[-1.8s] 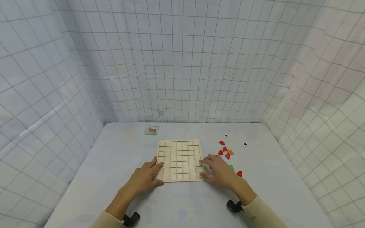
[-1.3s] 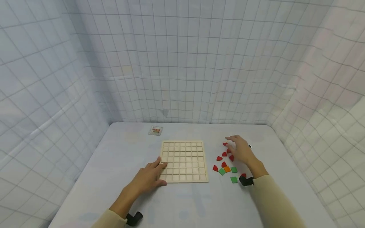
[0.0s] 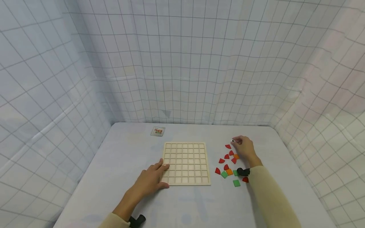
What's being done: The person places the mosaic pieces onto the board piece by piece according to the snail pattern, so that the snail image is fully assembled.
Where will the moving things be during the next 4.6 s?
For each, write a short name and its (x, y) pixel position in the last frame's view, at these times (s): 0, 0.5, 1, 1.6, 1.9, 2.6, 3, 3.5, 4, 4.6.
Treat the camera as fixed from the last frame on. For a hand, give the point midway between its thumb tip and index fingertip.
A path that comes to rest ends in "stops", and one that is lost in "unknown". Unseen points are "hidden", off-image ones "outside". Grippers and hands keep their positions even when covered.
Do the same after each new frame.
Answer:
white eye tile with black dot: (233, 141) (230, 140) (216, 140) (194, 144) (184, 148) (176, 151) stops
right hand: (226, 141) (224, 140) (209, 140) (186, 144) (177, 148) (170, 151) (169, 151) (167, 151) (168, 152) (170, 154)

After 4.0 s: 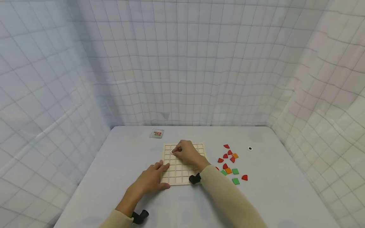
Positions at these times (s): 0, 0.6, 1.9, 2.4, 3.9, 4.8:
right hand: (167, 153) (170, 154) (207, 142) (228, 143) (243, 148) (241, 149)

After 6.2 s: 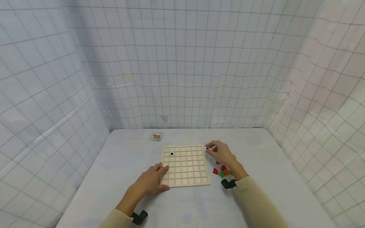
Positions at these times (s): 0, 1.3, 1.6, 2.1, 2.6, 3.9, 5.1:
white eye tile with black dot: (207, 149) (182, 152) (180, 153) stops
right hand: (200, 149) (175, 152) (174, 153) (173, 153) (173, 153) (173, 151) (213, 148)

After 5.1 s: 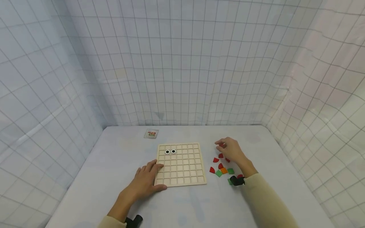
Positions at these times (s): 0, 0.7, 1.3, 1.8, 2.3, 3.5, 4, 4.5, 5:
red quarter-circle tile: (221, 145) (221, 146) (221, 146) (221, 145) (221, 146) (200, 147) (184, 151) (170, 155) (167, 157)
right hand: (210, 146) (214, 146) (213, 148) (214, 144) (214, 143) (194, 146) (179, 150) (165, 153) (162, 155)

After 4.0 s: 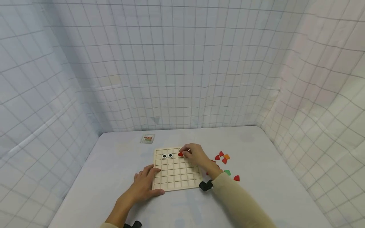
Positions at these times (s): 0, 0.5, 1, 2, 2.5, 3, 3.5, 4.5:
red quarter-circle tile: (181, 154) (167, 159) (164, 161) stops
left hand: (157, 180) (157, 180) (157, 180) (157, 181) (159, 176) (161, 174) stops
right hand: (175, 153) (162, 157) (158, 159) (159, 167) (167, 168) (186, 166) (199, 169) (201, 173)

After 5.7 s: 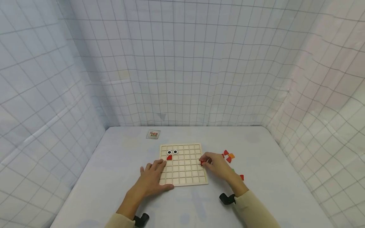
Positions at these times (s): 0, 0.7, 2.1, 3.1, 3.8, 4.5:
red quarter-circle tile: (202, 163) (188, 160) (175, 157) stops
right hand: (195, 163) (180, 159) (169, 155) (169, 155) (169, 160) (172, 164)

